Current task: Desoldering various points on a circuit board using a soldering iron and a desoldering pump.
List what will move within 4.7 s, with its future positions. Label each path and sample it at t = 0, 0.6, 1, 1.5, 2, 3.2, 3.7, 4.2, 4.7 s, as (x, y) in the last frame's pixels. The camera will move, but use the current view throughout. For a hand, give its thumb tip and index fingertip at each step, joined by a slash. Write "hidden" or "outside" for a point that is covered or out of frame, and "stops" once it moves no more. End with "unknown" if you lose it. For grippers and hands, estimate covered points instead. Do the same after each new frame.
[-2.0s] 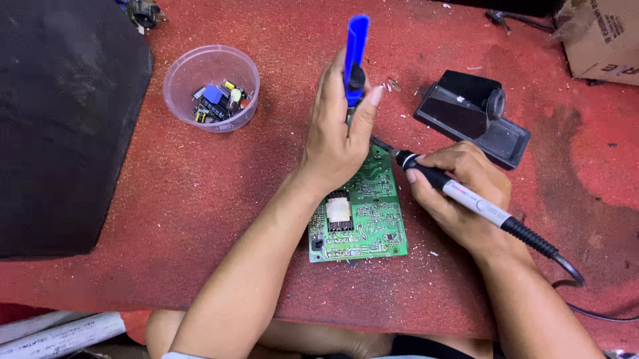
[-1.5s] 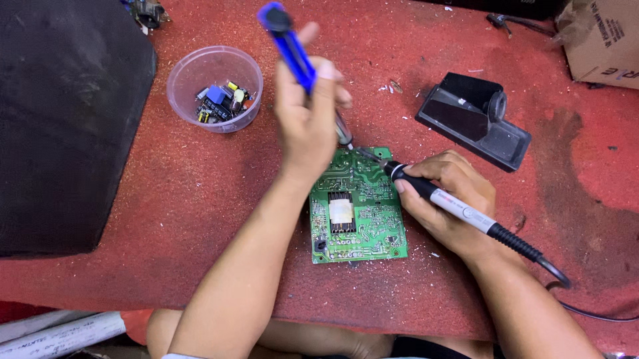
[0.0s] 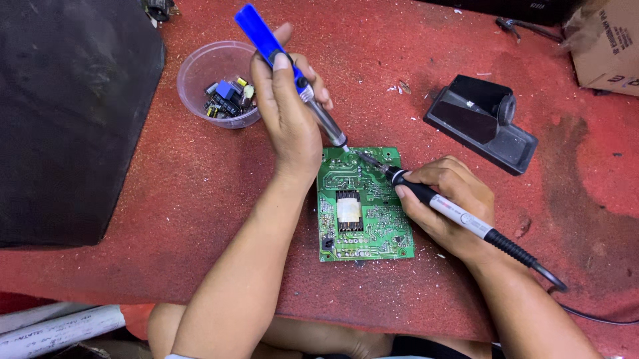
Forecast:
blue and silver desoldering pump: (298, 82) (310, 85) (315, 86) (323, 87) (369, 92) (316, 81) (320, 83) (319, 84) (341, 88)
black and silver soldering iron: (445, 207) (445, 207) (447, 206) (449, 206) (464, 203) (447, 207) (451, 205) (448, 205) (465, 201)
left hand: (280, 60)/(287, 33) (295, 66)/(304, 38) (301, 68)/(310, 40) (314, 72)/(324, 43) (385, 92)/(369, 42) (331, 66)/(308, 26) (334, 72)/(313, 30) (335, 73)/(311, 32) (361, 85)/(340, 38)
right hand: (400, 191)/(410, 182) (399, 190)/(410, 182) (400, 190)/(410, 182) (402, 189)/(412, 183) (416, 181)/(429, 175) (400, 190)/(411, 184) (403, 188)/(413, 182) (401, 189)/(411, 181) (415, 180)/(428, 175)

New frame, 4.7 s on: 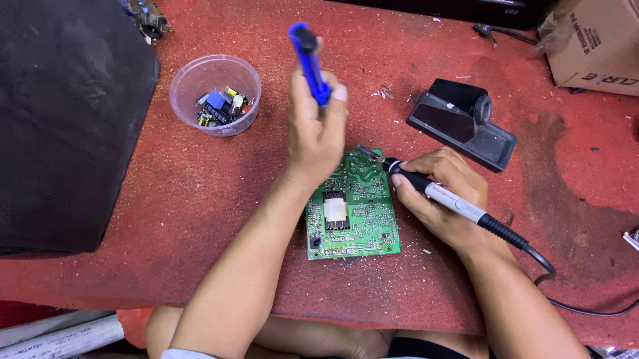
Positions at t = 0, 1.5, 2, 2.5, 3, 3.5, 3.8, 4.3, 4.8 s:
blue and silver desoldering pump: (321, 94) (269, 88) (288, 91) (294, 93) (298, 93) (300, 94) (306, 95) (334, 99) (251, 106)
black and silver soldering iron: (441, 195) (428, 199) stops
left hand: (339, 91)/(318, 48) (242, 61)/(244, 29) (271, 68)/(273, 38) (279, 71)/(283, 40) (284, 72)/(288, 42) (287, 74)/(292, 43) (297, 76)/(300, 46) (348, 91)/(312, 42) (187, 63)/(264, 101)
right hand: (395, 177)/(406, 172) (384, 186)/(392, 180) (384, 186)/(391, 179) (382, 186)/(391, 178) (382, 185)/(391, 178) (384, 186)/(391, 179) (386, 184)/(395, 178) (390, 182)/(401, 175) (387, 186)/(395, 178)

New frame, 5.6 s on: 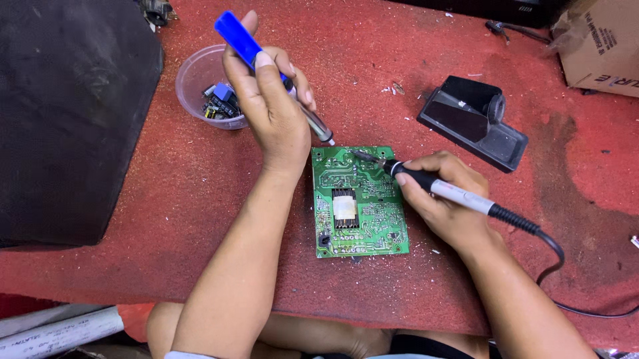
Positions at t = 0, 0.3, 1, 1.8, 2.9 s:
blue and silver desoldering pump: (282, 81) (285, 85) (300, 90) (323, 86) (266, 98)
black and silver soldering iron: (447, 190) (453, 185) (453, 185) (467, 181) (453, 188)
left hand: (262, 56)/(252, 22) (263, 60)/(256, 30) (283, 65)/(280, 37) (339, 71)/(321, 37) (199, 47)/(264, 77)
right hand: (402, 176)/(410, 168) (406, 171)/(414, 164) (407, 171)/(415, 164) (421, 163)/(429, 159) (406, 172)/(415, 167)

